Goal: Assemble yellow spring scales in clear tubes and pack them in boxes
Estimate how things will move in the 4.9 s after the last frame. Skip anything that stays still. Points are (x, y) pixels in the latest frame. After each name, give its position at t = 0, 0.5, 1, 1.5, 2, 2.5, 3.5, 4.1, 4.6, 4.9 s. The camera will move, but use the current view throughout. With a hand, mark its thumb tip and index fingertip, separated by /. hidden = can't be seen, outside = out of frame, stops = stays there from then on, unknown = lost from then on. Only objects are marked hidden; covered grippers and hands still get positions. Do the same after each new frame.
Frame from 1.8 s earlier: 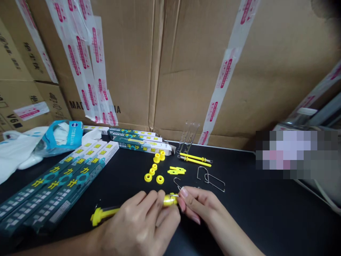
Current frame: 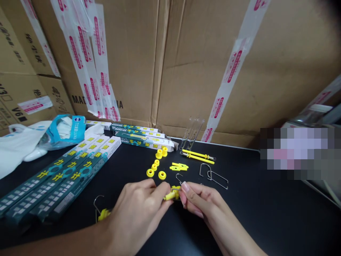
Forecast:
yellow spring scale in clear tube: (140, 204) (141, 202) (135, 196) (134, 207) (136, 206) (135, 203) (133, 209) (136, 210) (140, 206) (141, 204)
metal wire handle loop: (180, 190) (180, 192) (178, 194) (176, 204) (175, 215) (176, 213) (182, 210) (179, 215) (183, 211) (185, 209)
left hand: (164, 197)/(169, 196) (170, 194)/(170, 193) (163, 190)/(162, 191) (164, 205)/(169, 192) (159, 200)/(169, 185) (157, 198)/(168, 180) (172, 215)/(190, 195) (166, 205)/(177, 190) (155, 210)/(173, 186) (161, 212)/(178, 192)
right hand: (178, 184)/(185, 207) (177, 183)/(180, 211) (183, 197)/(178, 175) (181, 209)/(165, 191) (177, 211)/(166, 190) (165, 227)/(164, 182) (172, 212)/(184, 175) (171, 214)/(173, 179) (168, 222)/(168, 182) (161, 228)/(161, 186)

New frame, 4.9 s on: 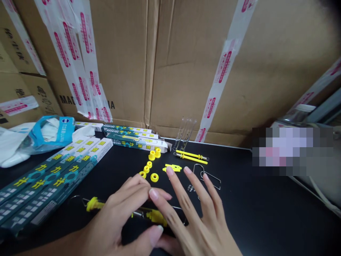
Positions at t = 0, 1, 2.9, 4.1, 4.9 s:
yellow spring scale in clear tube: (128, 211) (126, 210) (125, 198) (126, 198) (124, 196)
metal wire handle loop: (175, 213) (171, 212) (168, 201) (167, 203) (167, 200)
left hand: (149, 219)/(167, 197) (144, 185)/(147, 215) unknown
right hand: (151, 235)/(150, 190) (150, 227)/(148, 188) (171, 209)/(164, 185) (170, 211)/(161, 184) (170, 215)/(158, 188)

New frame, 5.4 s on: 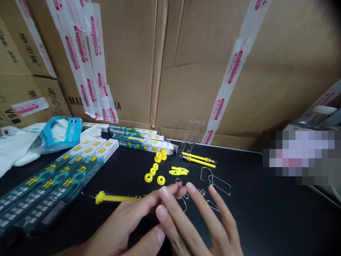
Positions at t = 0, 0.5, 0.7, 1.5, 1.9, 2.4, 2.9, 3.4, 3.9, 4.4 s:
yellow spring scale in clear tube: (133, 198) (133, 198) (133, 198) (137, 202) (141, 202) (149, 213) (150, 214) (148, 212) (150, 214) (159, 209)
metal wire handle loop: (180, 203) (180, 203) (180, 203) (177, 207) (175, 204) (182, 223) (186, 232) (189, 230) (196, 239) (196, 208)
left hand: (162, 231)/(174, 189) (170, 204)/(186, 209) (172, 207)/(183, 206) (161, 214)/(164, 201) (163, 210)/(164, 215) (178, 239)/(166, 215) (181, 245)/(149, 220) (178, 239)/(147, 222) (179, 238)/(151, 216) (173, 227)/(149, 214)
right hand: (175, 219)/(153, 209) (175, 225)/(146, 217) (177, 223)/(145, 213) (171, 216)/(166, 195) (174, 217)/(167, 194) (174, 231)/(174, 219) (173, 237)/(178, 232) (166, 236)/(173, 216) (175, 235)/(177, 230) (179, 214)/(178, 209)

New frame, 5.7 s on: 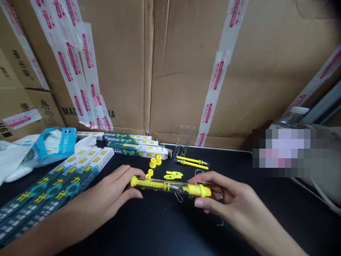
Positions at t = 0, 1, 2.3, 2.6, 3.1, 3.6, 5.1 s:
yellow spring scale in clear tube: (169, 186) (172, 174) (171, 194) (172, 206) (188, 190) (197, 183) (236, 156)
metal wire handle loop: (212, 193) (216, 176) (191, 186) (191, 185) (209, 176) (217, 175) (258, 152)
long teal and white box: (137, 150) (137, 150) (137, 150) (137, 150) (137, 150) (137, 142) (141, 195)
left hand: (137, 186)/(145, 180) (115, 167)/(124, 170) (151, 207)/(157, 200) (157, 246)/(163, 221) (130, 153)/(130, 138) (129, 143)/(129, 136) (134, 192)/(133, 202)
right hand: (190, 199)/(189, 184) (202, 179)/(196, 173) (195, 186)/(197, 160) (188, 194)/(177, 184) (206, 180)/(194, 176) (215, 177)/(200, 169) (255, 149)/(244, 145)

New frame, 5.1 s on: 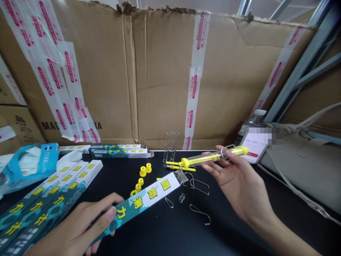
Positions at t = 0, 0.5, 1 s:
yellow spring scale in clear tube: (213, 157) (213, 160) (208, 165)
metal wire handle loop: (228, 151) (225, 153) (220, 155)
right hand: (225, 149)/(218, 146) (217, 153)/(217, 154) (212, 154)/(211, 158)

